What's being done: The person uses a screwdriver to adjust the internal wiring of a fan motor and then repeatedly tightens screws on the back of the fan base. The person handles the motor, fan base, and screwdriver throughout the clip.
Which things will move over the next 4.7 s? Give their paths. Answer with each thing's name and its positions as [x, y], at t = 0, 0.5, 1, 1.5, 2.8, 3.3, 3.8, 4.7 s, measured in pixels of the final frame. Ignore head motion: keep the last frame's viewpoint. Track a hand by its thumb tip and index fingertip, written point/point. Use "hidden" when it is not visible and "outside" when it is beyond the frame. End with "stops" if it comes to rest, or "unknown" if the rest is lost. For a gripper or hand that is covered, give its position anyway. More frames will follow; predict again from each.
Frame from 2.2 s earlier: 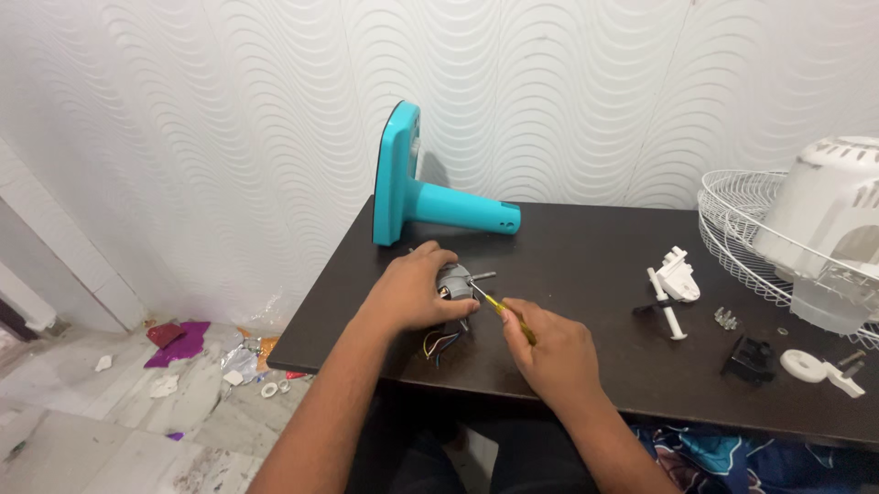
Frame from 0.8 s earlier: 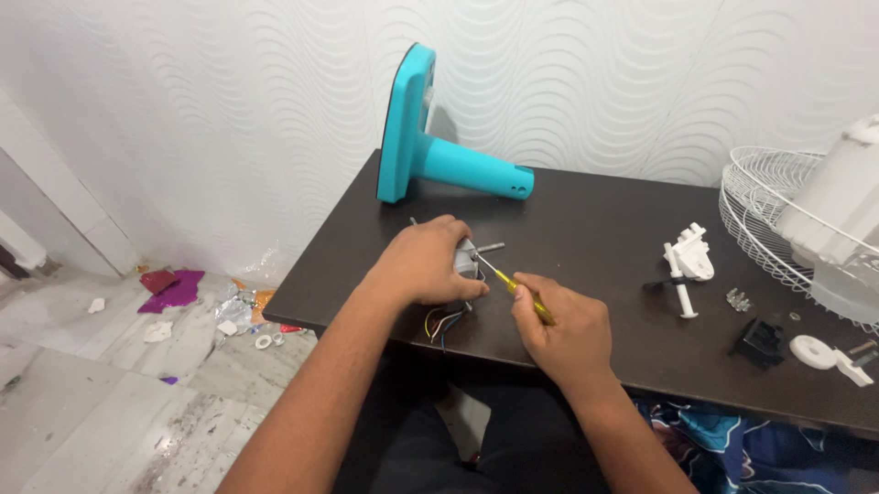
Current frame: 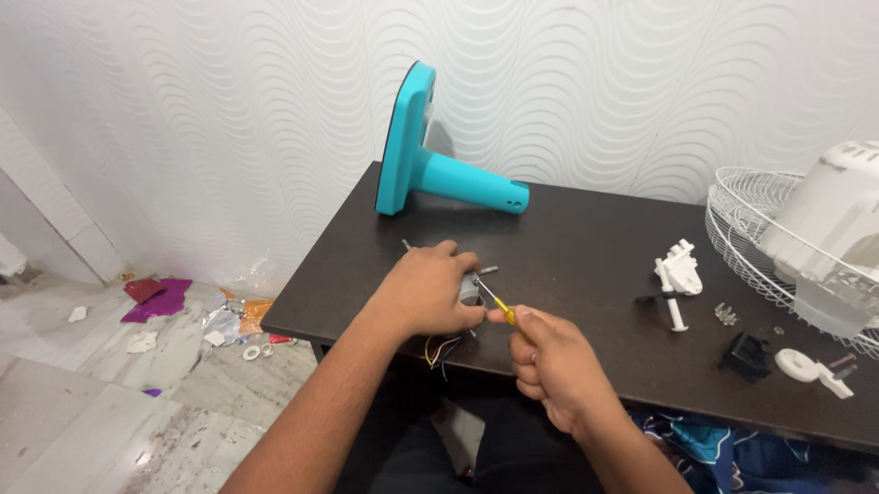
yellow-handled screwdriver: [505, 312] [501, 303] [510, 308] [502, 305] [525, 339] [482, 363] [472, 351] [449, 343]
left hand: [482, 315]/[473, 269] [481, 315]/[478, 277] [476, 316]/[475, 278] [491, 318]/[457, 276] [485, 300]/[469, 265] stops
right hand: [522, 312]/[494, 322] [508, 309]/[502, 309] [525, 302]/[515, 315] [516, 305]/[494, 322] [525, 351]/[526, 347] [478, 358]/[481, 363] [473, 356]/[483, 358] [458, 346]/[442, 361]

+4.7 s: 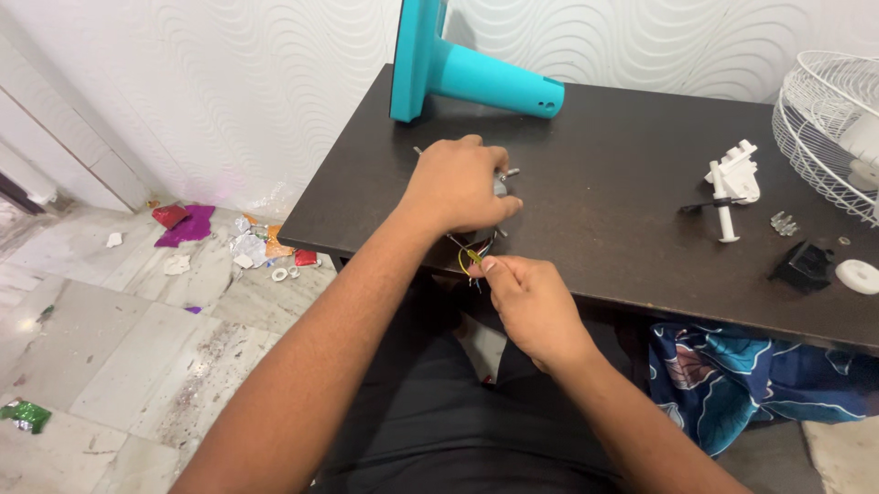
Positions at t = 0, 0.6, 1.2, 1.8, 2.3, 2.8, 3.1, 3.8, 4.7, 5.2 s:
grey metal fan motor with wires: [488, 195] [479, 201] [469, 200] [461, 198] [455, 194] [458, 190] [463, 196] [465, 191] [467, 192] [455, 187]
yellow-handled screwdriver: [475, 258] [468, 254] [529, 265] [538, 234] [535, 232] [530, 229] [516, 232] [506, 233] [530, 237] [505, 224]
left hand: [513, 207]/[497, 172] [507, 197]/[493, 177] [503, 191]/[488, 172] [487, 179]/[475, 173] [473, 174]/[466, 168] [476, 173]/[468, 165] [486, 185]/[474, 168] [489, 189]/[476, 172] [494, 202]/[483, 159] [479, 238]/[440, 145]
right hand: [485, 260]/[466, 277] [474, 255]/[480, 281] [556, 271]/[535, 260] [540, 232]/[542, 223] [540, 228]/[535, 222] [541, 226]/[532, 224] [533, 229]/[501, 229] [511, 242]/[506, 229] [542, 249]/[534, 234] [511, 238]/[500, 216]

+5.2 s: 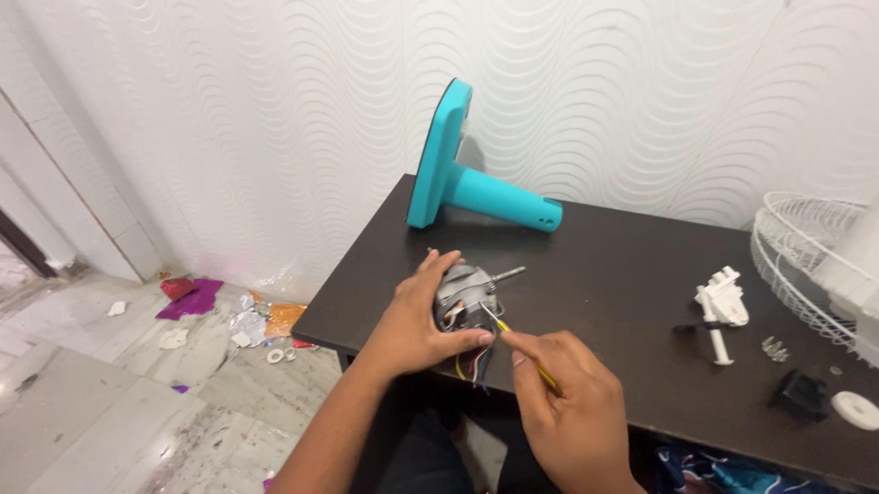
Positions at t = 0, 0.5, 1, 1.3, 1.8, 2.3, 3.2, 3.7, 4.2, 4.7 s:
grey metal fan motor with wires: [466, 295] [466, 301] [463, 299] [464, 306] [463, 305] [463, 308] [466, 301] [482, 290] [496, 279] [496, 279]
yellow-handled screwdriver: [514, 340] [489, 350] [491, 344] [490, 352] [492, 358] [485, 342] [482, 321] [533, 304] [552, 315] [556, 314]
left hand: [486, 345]/[453, 256] [478, 345]/[455, 267] [476, 342]/[453, 260] [476, 347]/[452, 265] [475, 348]/[452, 266] [476, 350]/[452, 269] [479, 340]/[458, 264] [499, 321]/[461, 242] [512, 319]/[480, 248] [458, 298]/[435, 263]
right hand: [519, 354]/[508, 332] [491, 354]/[489, 330] [504, 346]/[492, 331] [509, 346]/[478, 348] [511, 349]/[482, 356] [493, 340]/[472, 354] [490, 333]/[489, 319] [544, 311]/[529, 295] [563, 327]/[551, 306] [574, 324]/[560, 307]

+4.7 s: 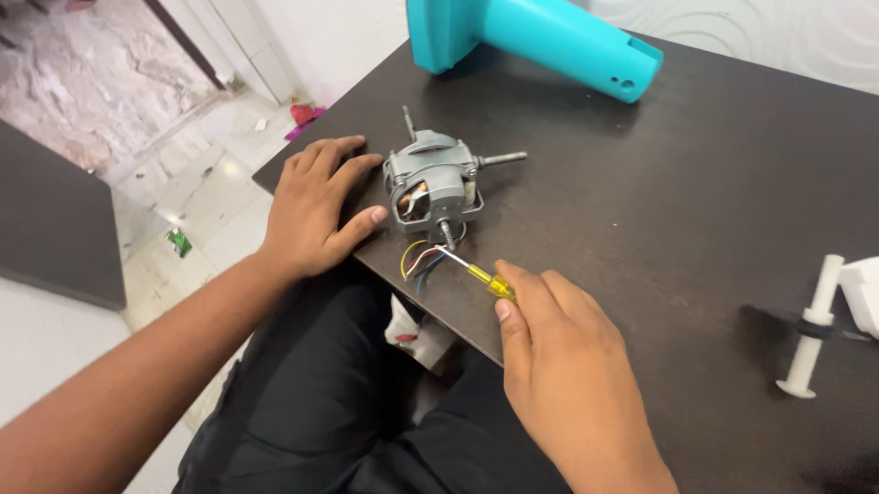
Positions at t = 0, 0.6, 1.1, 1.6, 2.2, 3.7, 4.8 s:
grey metal fan motor with wires: [431, 182] [431, 182] [431, 182] [431, 182] [431, 182] [408, 212] [414, 217]
yellow-handled screwdriver: [486, 279] [445, 396] outside [507, 419] [323, 263] [358, 310] [385, 305]
left hand: [382, 215]/[373, 158] [343, 297]/[300, 272] [398, 286]/[376, 290] [383, 350]/[370, 350] [322, 181]/[337, 166] [305, 108]/[331, 142] [385, 255]/[345, 233]
right hand: [504, 303]/[503, 269] [512, 300]/[516, 267] [536, 335]/[532, 299] [567, 295]/[559, 278] [508, 310]/[510, 291] [475, 262]/[504, 245] [440, 301]/[495, 248]

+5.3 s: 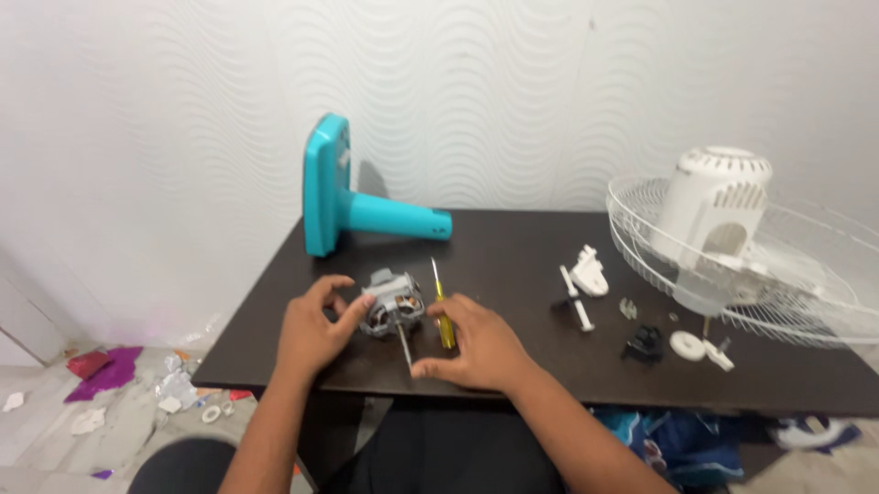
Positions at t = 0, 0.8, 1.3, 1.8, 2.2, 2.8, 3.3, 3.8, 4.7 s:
grey metal fan motor with wires: [391, 303] [380, 289] [387, 291] stops
left hand: [367, 300]/[348, 283] [344, 291]/[335, 277] [364, 311]/[354, 275] [365, 316]/[352, 281] [361, 309]/[352, 285] [356, 303]/[355, 286] stops
right hand: [414, 377]/[433, 314] [449, 309]/[446, 288] [451, 301]/[457, 303] [448, 297]/[460, 302] [462, 280]/[465, 311] [455, 302]/[469, 293] [462, 282]/[469, 302] [458, 298]/[464, 294] [460, 292]/[469, 301]

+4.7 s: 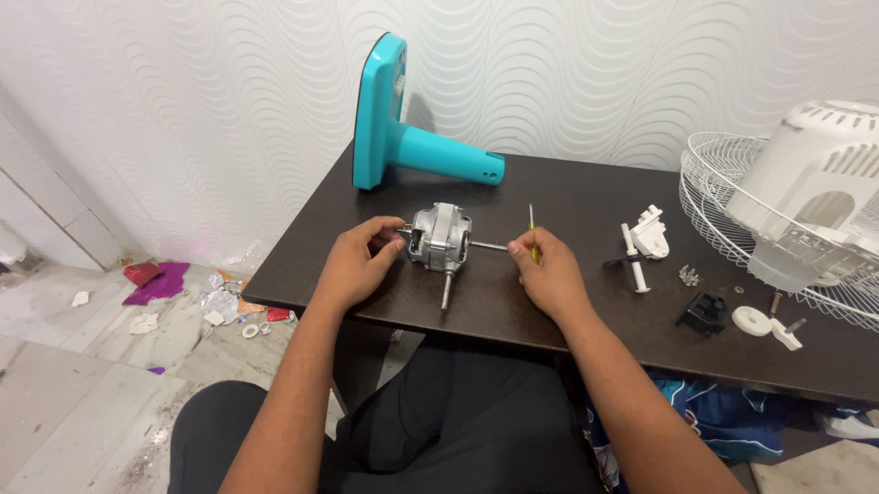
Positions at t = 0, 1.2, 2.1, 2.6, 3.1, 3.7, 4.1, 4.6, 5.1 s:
right hand: [511, 242]/[517, 252] [504, 246]/[501, 255] [501, 258]/[500, 251] [499, 256]/[499, 257] [502, 250]/[504, 270] [496, 253]/[499, 258] [494, 263]/[499, 256] [494, 268]/[497, 255] [494, 271]/[497, 257]

